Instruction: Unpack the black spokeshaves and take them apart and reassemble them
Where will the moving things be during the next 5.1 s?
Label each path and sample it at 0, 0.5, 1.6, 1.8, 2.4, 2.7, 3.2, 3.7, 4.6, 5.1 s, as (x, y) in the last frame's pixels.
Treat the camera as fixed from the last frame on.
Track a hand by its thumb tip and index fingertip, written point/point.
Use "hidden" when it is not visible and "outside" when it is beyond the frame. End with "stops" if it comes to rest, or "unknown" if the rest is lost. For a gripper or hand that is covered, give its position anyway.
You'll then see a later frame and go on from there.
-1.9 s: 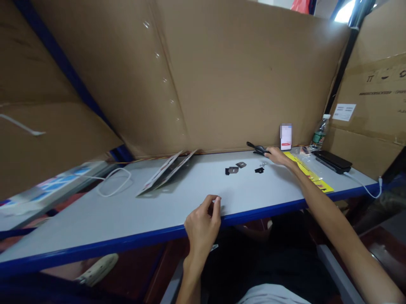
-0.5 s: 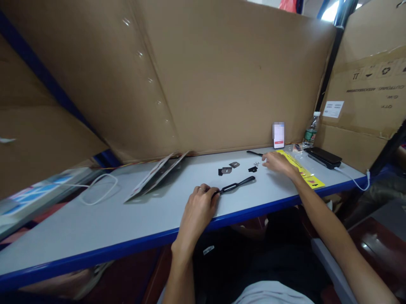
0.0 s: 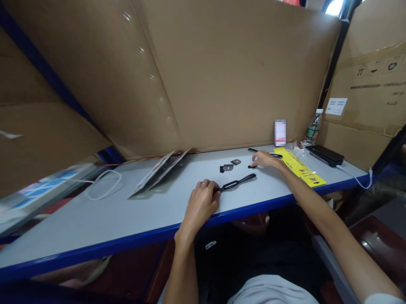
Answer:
steel spokeshave blade: (228, 167) (228, 167) (228, 167) (228, 167) (228, 167) (228, 167) (228, 167) (228, 167) (227, 179) (228, 180)
black spokeshave cap plate: (252, 166) (252, 166) (252, 166) (252, 166) (252, 166) (249, 167) (241, 169) (249, 164) hidden hidden
right hand: (252, 167)/(253, 162) (254, 165)/(255, 163) (254, 158)/(255, 159) (255, 159)/(255, 160) (259, 159)/(256, 157) (251, 170)/(249, 167) (241, 166)/(239, 168) (246, 162)/(243, 163) (229, 178)/(226, 177) (230, 181)/(228, 179)

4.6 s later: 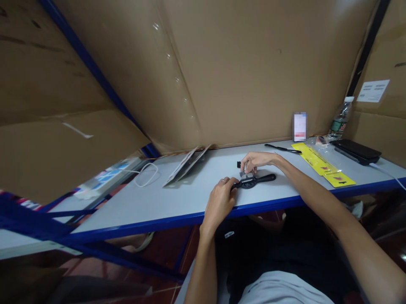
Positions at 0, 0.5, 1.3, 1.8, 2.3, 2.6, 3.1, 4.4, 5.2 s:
steel spokeshave blade: (244, 174) (244, 175) (250, 185) (250, 185) (250, 186) (249, 186) (250, 185) hidden hidden
black spokeshave cap plate: hidden hidden (269, 160) (269, 160) (269, 160) (269, 160) (269, 160) (253, 181) (252, 182)
small silver thumbscrew: hidden hidden hidden hidden hidden hidden hidden (279, 155) (251, 171)
right hand: (246, 173)/(242, 172) (246, 176)/(244, 174) (257, 150)/(255, 152) (273, 163)/(275, 162) (260, 162)/(261, 159) (249, 181)/(249, 178) (268, 160)/(270, 159) (277, 158)/(278, 156) (251, 174)/(253, 173)

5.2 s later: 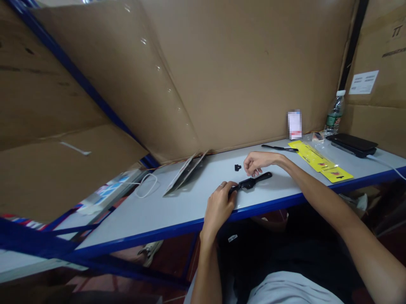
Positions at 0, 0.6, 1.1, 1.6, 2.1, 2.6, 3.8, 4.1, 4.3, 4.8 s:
small silver thumbscrew: (247, 173) (245, 183) hidden hidden hidden hidden (254, 186) (254, 187) hidden hidden
left hand: (233, 191)/(238, 187) (233, 191)/(238, 186) (236, 191)/(243, 186) (255, 190)/(258, 180) (256, 189)/(256, 182) (255, 189)/(255, 181) (247, 188)/(247, 185) (248, 188)/(248, 184) (247, 191)/(249, 180) (245, 191)/(249, 183)
right hand: (248, 176)/(250, 175) (246, 184)/(246, 184) (250, 183)/(248, 187) (257, 184)/(255, 187) (258, 182)/(255, 186) (257, 185)/(253, 187) (256, 181)/(253, 185) (256, 187)/(250, 186) (255, 183)/(251, 186) (258, 182)/(255, 187)

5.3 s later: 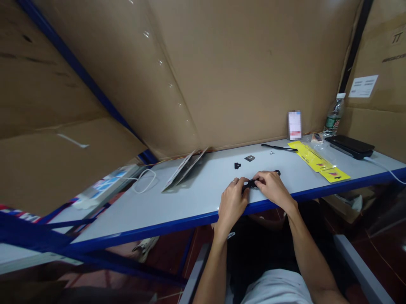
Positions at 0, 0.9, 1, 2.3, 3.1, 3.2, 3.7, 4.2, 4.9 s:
right hand: (256, 181)/(250, 181) (258, 184)/(253, 181) (257, 183)/(255, 183) (256, 173)/(259, 186) (255, 173)/(257, 184) (254, 174)/(256, 185) (257, 173)/(258, 182) (253, 175)/(256, 186) (255, 175)/(255, 185)

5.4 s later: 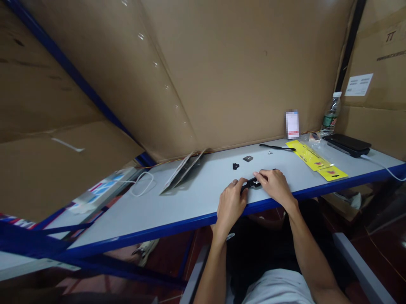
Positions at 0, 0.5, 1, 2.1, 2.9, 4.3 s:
black spokeshave: (252, 182) (251, 183) (252, 183) (255, 182) (256, 183) (228, 183)
left hand: (244, 189)/(248, 182) (244, 189)/(248, 183) (245, 189)/(249, 183) (244, 189)/(248, 183) (245, 190)/(250, 183) (227, 191)/(222, 181)

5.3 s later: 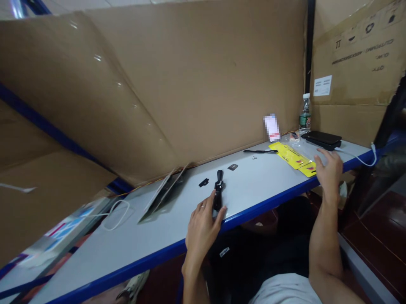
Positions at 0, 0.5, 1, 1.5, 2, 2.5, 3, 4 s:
black spokeshave: (219, 187) (219, 187) (218, 188) (218, 188) (214, 187) (223, 189) (213, 189) (196, 216)
clear plastic blister cover: (306, 151) (313, 139) (274, 121) (115, 298) (108, 240) (156, 223) (204, 222) (195, 222)
left hand: (222, 206)/(216, 190) (223, 205)/(217, 191) (213, 209)/(204, 193) (114, 300)/(57, 272) (101, 258)/(152, 215) (140, 230)/(156, 209) (191, 214)/(196, 199) (202, 216)/(199, 206)
right hand: (316, 156)/(317, 150) (320, 154)/(325, 141) (309, 155)/(306, 136) (178, 263)/(161, 257) (214, 207)/(215, 202) (230, 192)/(237, 196) (223, 200)/(226, 205) (229, 231)/(217, 221)

